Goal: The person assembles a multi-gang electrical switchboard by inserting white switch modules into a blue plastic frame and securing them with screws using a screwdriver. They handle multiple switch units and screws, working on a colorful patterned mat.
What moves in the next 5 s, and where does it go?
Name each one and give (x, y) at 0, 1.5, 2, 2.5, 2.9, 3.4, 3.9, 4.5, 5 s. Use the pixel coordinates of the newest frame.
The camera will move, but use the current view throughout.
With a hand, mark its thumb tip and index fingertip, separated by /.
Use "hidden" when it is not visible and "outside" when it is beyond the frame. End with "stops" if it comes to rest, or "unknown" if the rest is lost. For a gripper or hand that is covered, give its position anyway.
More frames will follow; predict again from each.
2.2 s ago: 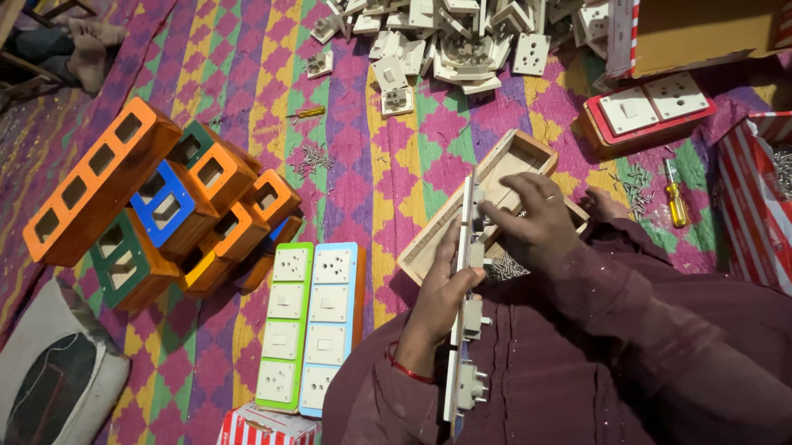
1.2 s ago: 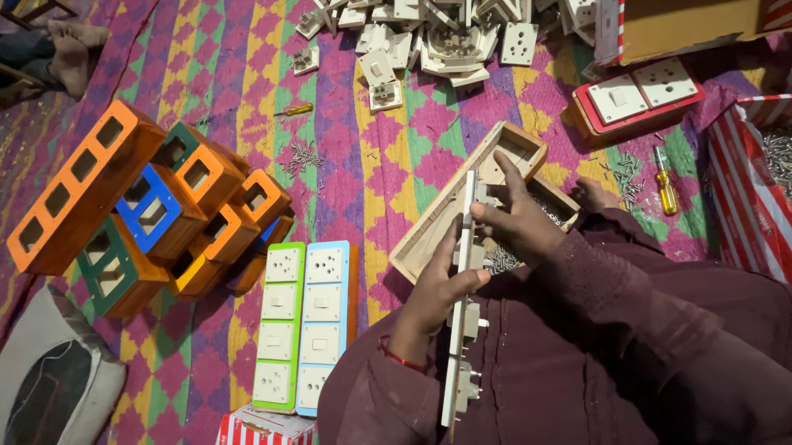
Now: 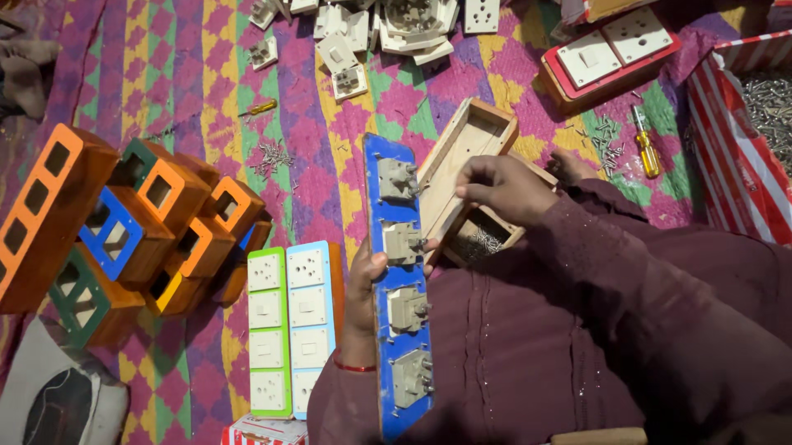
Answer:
blue switchboard panel with white modules: (400, 284) (414, 291) (413, 291) (413, 292) (413, 292) (412, 291) (416, 293) (436, 299) (430, 301)
left hand: (378, 254)/(403, 219) (406, 262)/(420, 223) (405, 262)/(415, 221) (407, 262)/(416, 221) (408, 262)/(419, 224) (408, 265)/(416, 223) (413, 265)/(420, 224) (438, 277)/(438, 215) (427, 255)/(438, 198)
right hand: (459, 194)/(461, 195) (441, 222)/(436, 221) (441, 235)/(431, 232) (440, 219)/(433, 214) (441, 230)/(434, 228) (440, 229)/(430, 221) (438, 228)/(430, 228) (461, 178)/(446, 173) (455, 182)/(439, 178)

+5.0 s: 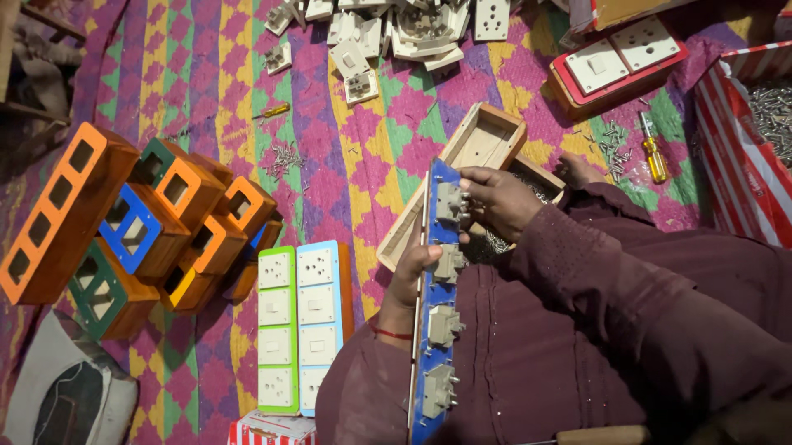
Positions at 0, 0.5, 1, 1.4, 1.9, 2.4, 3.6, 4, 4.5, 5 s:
blue switchboard panel with white modules: (437, 297) (435, 294) (435, 293) (434, 294) (437, 296) (451, 298) stops
left hand: (435, 249)/(447, 195) (429, 245)/(437, 197) (430, 246)/(438, 196) (428, 246)/(438, 198) (435, 243)/(434, 196) (465, 265)/(439, 206) (456, 263)/(436, 231) (458, 260)/(436, 226) (458, 260)/(436, 225) (458, 260)/(436, 232)
right hand: (464, 181)/(447, 177) (509, 213)/(499, 196) (474, 182)/(473, 173) (462, 192)/(458, 184) (471, 183)/(471, 180) (454, 207)/(442, 195) (464, 238)/(457, 234) (462, 237)/(456, 229) (484, 237)/(461, 220) (478, 248)/(460, 231)

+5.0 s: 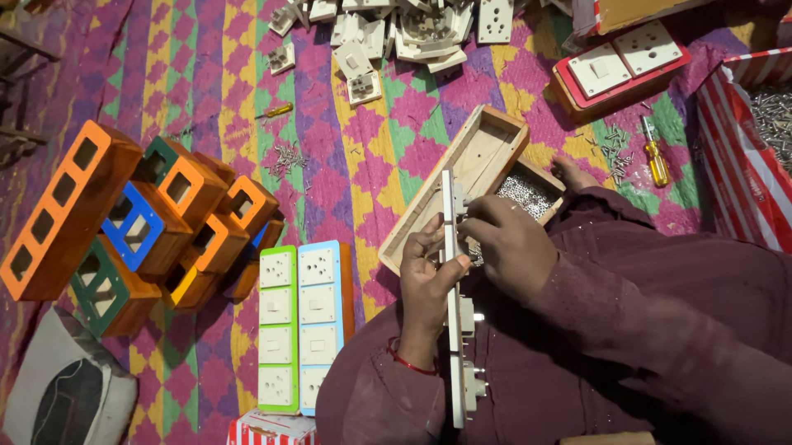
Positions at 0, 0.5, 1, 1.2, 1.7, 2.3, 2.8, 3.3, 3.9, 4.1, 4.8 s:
blue switchboard panel with white modules: (457, 297) (470, 299) (478, 269) (457, 264) (445, 256) (439, 252) (434, 255) (441, 253) stops
left hand: (463, 260)/(441, 231) (485, 269)/(465, 238) (497, 293)/(473, 229) (470, 270)/(448, 232) (454, 259)/(430, 235) (447, 257)/(427, 231) (443, 253)/(424, 230) (452, 259)/(432, 231) stops
right hand: (484, 248)/(465, 230) (486, 191)/(490, 167) (492, 167)/(500, 141) (510, 169)/(510, 159) (513, 221)/(518, 210) (512, 221)/(517, 207) (510, 209)/(509, 202) (459, 233)/(454, 228) (456, 239)/(451, 225) (452, 240)/(451, 224) (460, 242)/(449, 226)

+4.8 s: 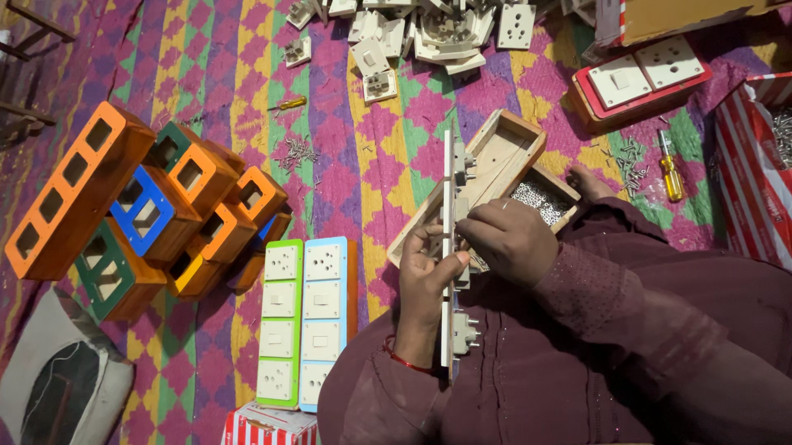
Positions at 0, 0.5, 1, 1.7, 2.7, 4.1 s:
blue switchboard panel with white modules: (452, 250) (441, 258) (439, 251) (449, 253) (428, 253) (416, 247)
two-compartment wooden screw tray: (532, 208) (532, 208) (532, 208) (532, 208) (532, 208) (567, 225)
left hand: (461, 254)/(443, 227) (446, 252)/(436, 226) (443, 250)/(434, 224) (455, 251)/(439, 225) (432, 247)/(415, 227) (421, 242)/(404, 221)
right hand: (472, 241)/(462, 224) (467, 245)/(459, 223) (466, 238)/(457, 217) (480, 232)/(462, 216) (532, 217)/(533, 218) (573, 225)/(596, 226)

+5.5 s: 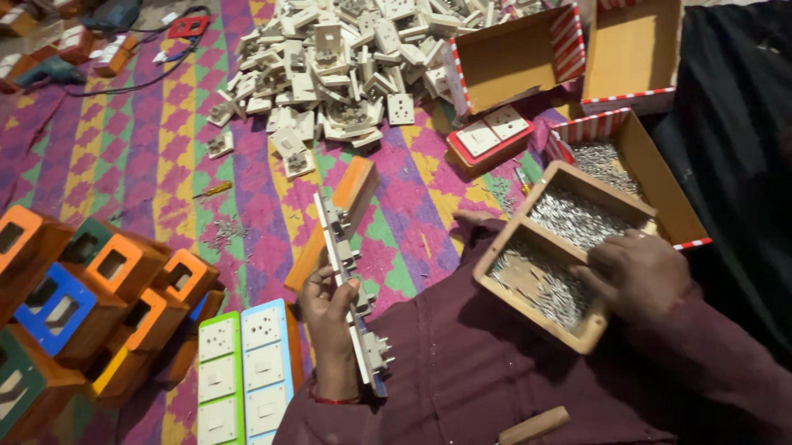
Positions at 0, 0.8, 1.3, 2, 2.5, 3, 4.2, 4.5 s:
blue switchboard panel with white modules: (349, 293) (396, 296) (468, 343) (475, 348) (472, 334) (428, 301) (429, 334) (445, 338)
two-compartment wooden screw tray: (564, 253) (634, 319) (649, 326) stops
left hand: (352, 282)/(336, 269) (405, 294)/(387, 268) (484, 367)/(459, 313) (490, 378)/(465, 322) (477, 379)/(457, 308) (405, 353)/(399, 267) (421, 382)/(417, 264) (436, 398)/(429, 267)
right hand: (571, 271)/(597, 268) (635, 317)/(633, 295) (523, 343)/(490, 313) (531, 343)/(491, 316) (599, 316)/(601, 281) (630, 317)/(613, 279) (632, 269)/(609, 249) (622, 300)/(604, 264)

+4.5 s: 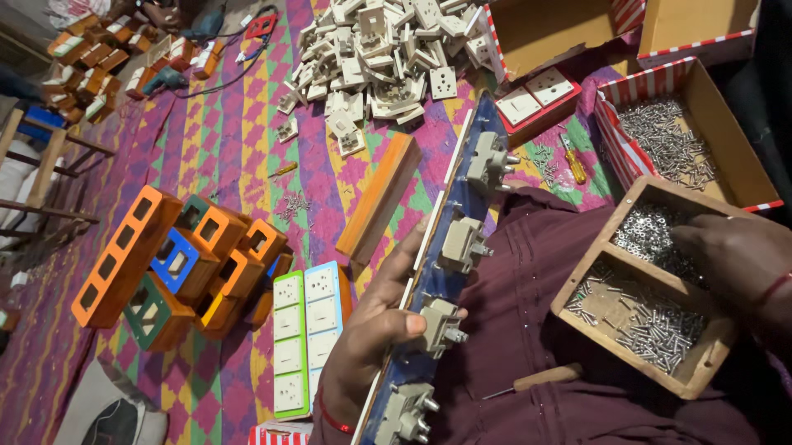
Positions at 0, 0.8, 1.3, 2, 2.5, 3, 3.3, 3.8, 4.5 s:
blue switchboard panel with white modules: (443, 278) (502, 298) (520, 287) (516, 290) (515, 289) (525, 293) (527, 289) (513, 301) (518, 298)
left hand: (422, 320)/(440, 221) (479, 351)/(501, 251) (512, 351)/(524, 261) (517, 350)/(521, 269) (515, 348)/(520, 267) (522, 346)/(530, 259) (525, 340)/(530, 257) (491, 349)/(514, 253) (495, 365)/(508, 257)
right hand: (691, 272)/(672, 232) (561, 263)/(548, 254) (585, 255)/(577, 243) (550, 224)/(543, 216) (576, 263)/(566, 239) (573, 279)/(573, 247) (585, 280)/(578, 244) (564, 289)/(550, 259) (554, 277)/(560, 259)

